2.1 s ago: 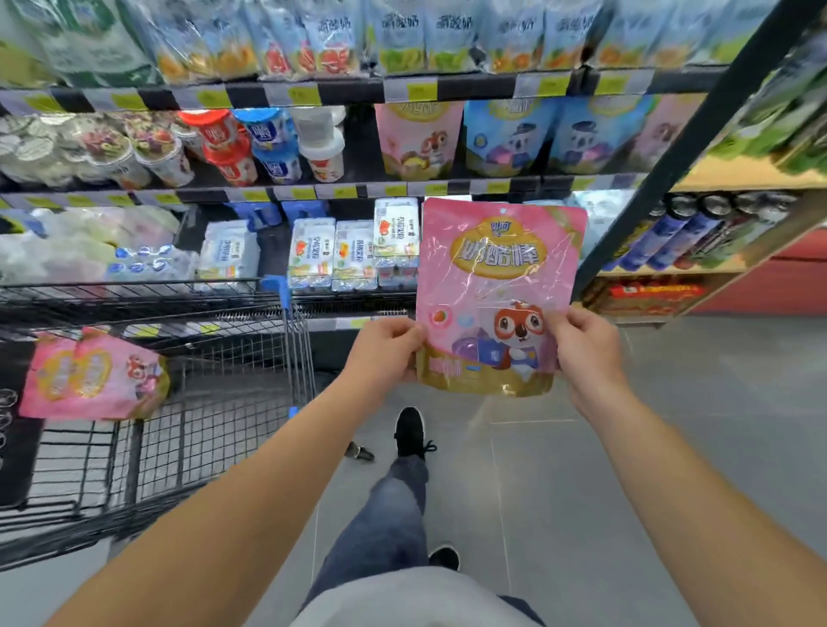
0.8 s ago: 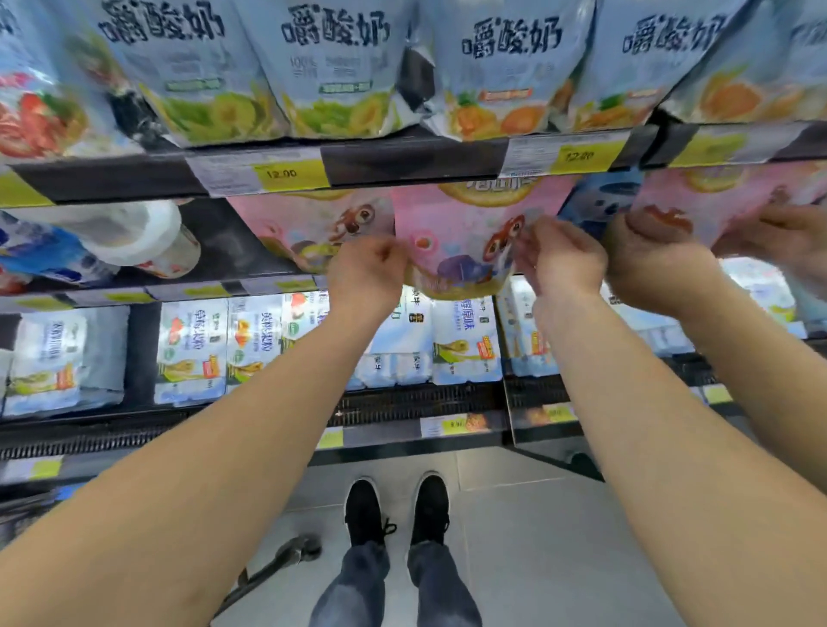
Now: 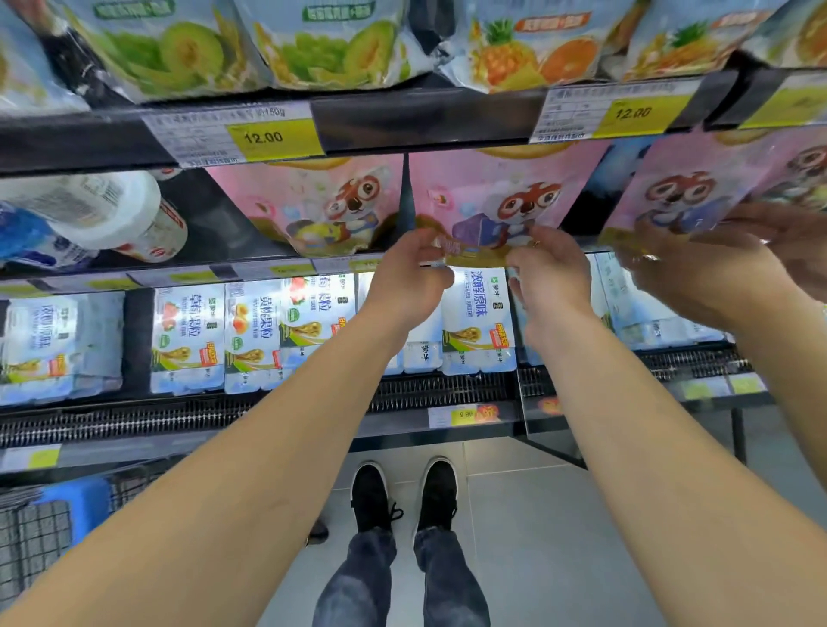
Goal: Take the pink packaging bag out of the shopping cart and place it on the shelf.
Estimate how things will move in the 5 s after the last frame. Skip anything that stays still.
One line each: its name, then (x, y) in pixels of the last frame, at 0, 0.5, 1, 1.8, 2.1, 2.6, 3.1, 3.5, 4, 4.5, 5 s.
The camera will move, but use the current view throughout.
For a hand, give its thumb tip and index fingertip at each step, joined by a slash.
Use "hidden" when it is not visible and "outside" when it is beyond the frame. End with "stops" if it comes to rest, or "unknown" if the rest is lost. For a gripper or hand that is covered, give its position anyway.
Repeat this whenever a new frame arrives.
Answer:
pink cheese stick bag with purple candy picture: (498, 194) (487, 178) (485, 168) stops
left hand: (446, 275)/(441, 238) (450, 254)/(440, 210) (414, 304)/(400, 279) outside outside outside outside outside outside outside outside
right hand: (508, 255)/(517, 224) (499, 225)/(511, 216) (487, 304)/(502, 271) outside outside outside outside outside outside outside outside

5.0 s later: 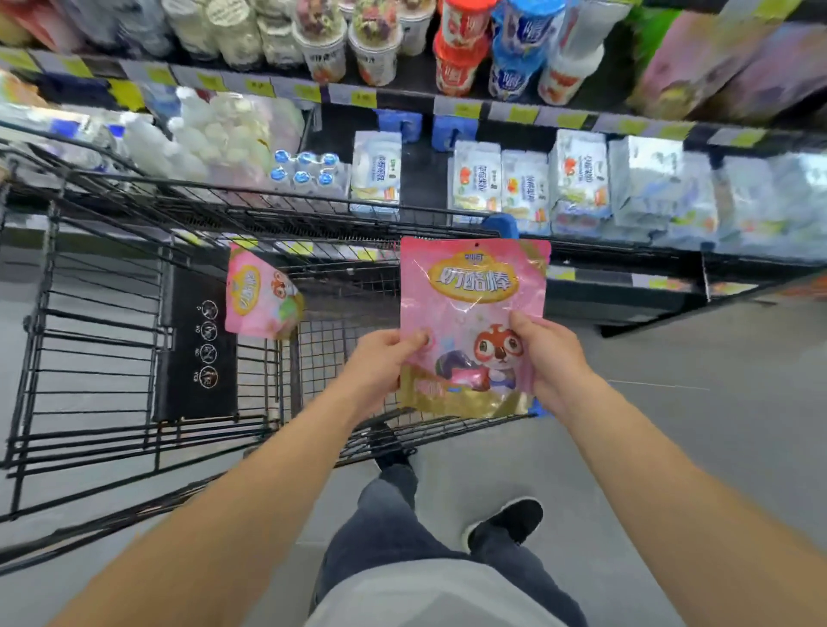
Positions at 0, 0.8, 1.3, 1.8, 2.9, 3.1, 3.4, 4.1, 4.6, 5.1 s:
pink cheese stick bag with pink candy picture: (470, 326) (783, 386) outside (789, 194) (766, 99) (779, 98) (781, 94) (779, 91) (780, 79) (780, 79)
left hand: (429, 333)/(432, 350) (795, 412)/(811, 432) (818, 313)/(821, 321) (770, 183)/(773, 189) (743, 116)/(733, 110) (747, 118)/(733, 113) (751, 122)/(766, 110) (764, 119)/(733, 111) (764, 147)/(732, 142) (776, 250)/(738, 221)
right hand: (507, 318)/(502, 321) outside outside outside (800, 119)/(800, 114) (786, 130)/(789, 123) (789, 118)/(790, 114) (808, 101)/(783, 109) (803, 148)/(793, 151) (799, 275)/(790, 251)

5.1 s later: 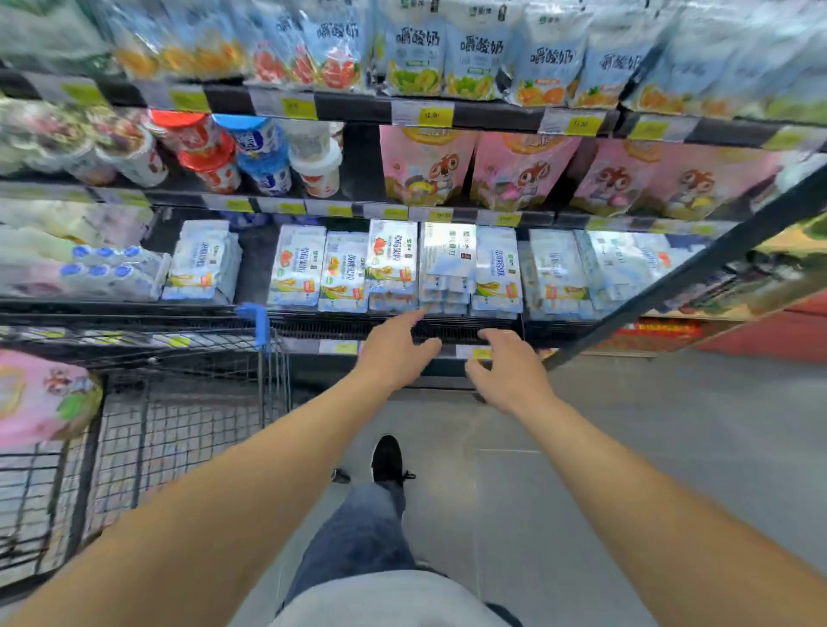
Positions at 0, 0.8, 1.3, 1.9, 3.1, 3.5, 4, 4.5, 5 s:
pink cheese stick bag with green candy picture: (41, 398) (41, 398) (41, 398) (41, 398) (38, 449) outside outside (281, 506) (437, 431)
left hand: (439, 338)/(422, 308) outside/(113, 564) outside outside outside outside outside outside (326, 579)/(336, 601)
right hand: (469, 362)/(478, 334) (242, 604)/(257, 529) outside outside outside outside outside outside (507, 620)/outside

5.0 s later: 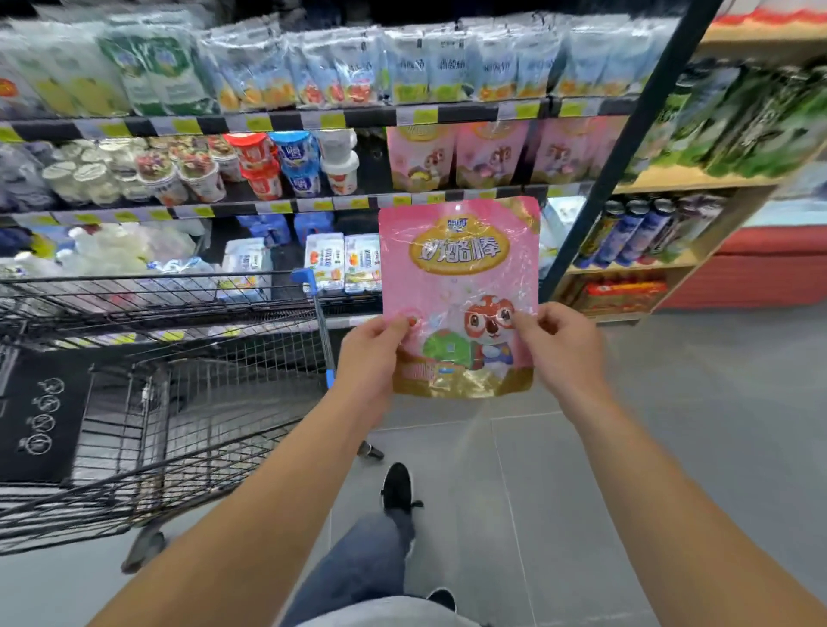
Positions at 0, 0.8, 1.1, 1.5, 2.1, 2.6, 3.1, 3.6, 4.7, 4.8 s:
pink cheese stick bag with green candy picture: (460, 297) (442, 200) (433, 185) (424, 163) (418, 167) (422, 160) (419, 159) (421, 153) (428, 148) (428, 148)
left hand: (411, 321)/(419, 325) (413, 201)/(414, 214) (405, 193)/(408, 200) (401, 170)/(403, 172) (406, 178)/(408, 186) (407, 175)/(399, 173) (392, 174)/(393, 175) (404, 187)/(396, 179) (475, 189)/(473, 168) (476, 190)/(471, 167)
right hand: (517, 308)/(521, 331) (474, 201)/(479, 209) (463, 187)/(469, 197) (450, 161)/(452, 169) (437, 176)/(444, 181) (425, 166)/(433, 173) (434, 173)/(440, 166) (440, 182)/(445, 176) (495, 189)/(492, 175) (493, 190)/(490, 180)

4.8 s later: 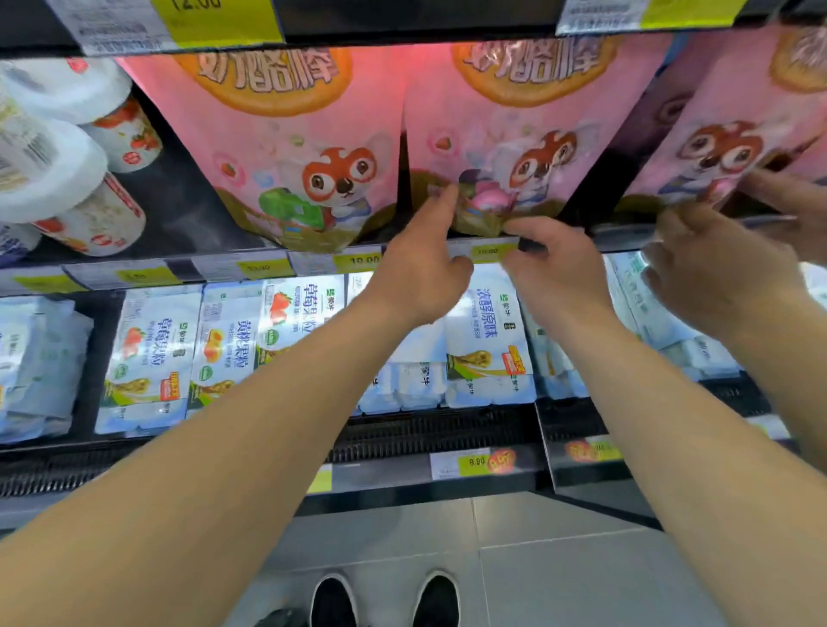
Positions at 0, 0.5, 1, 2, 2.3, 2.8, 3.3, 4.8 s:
pink cheese stick bag with green candy picture: (287, 140) (287, 140) (287, 140) (299, 143) (298, 139) (290, 138) (287, 134) (303, 135)
left hand: (462, 254)/(452, 179) (429, 284)/(449, 234) (354, 298)/(330, 243) (236, 179)/(238, 182) (226, 176)/(231, 178) (338, 216)/(239, 171) (368, 175)/(298, 67) (390, 212)/(238, 179)
right hand: (510, 251)/(503, 217) (501, 276)/(491, 237) (459, 285)/(479, 230) (454, 252)/(472, 210) (446, 255)/(471, 208) (485, 200)/(583, 148) (459, 162)/(523, 76) (458, 176)/(598, 136)

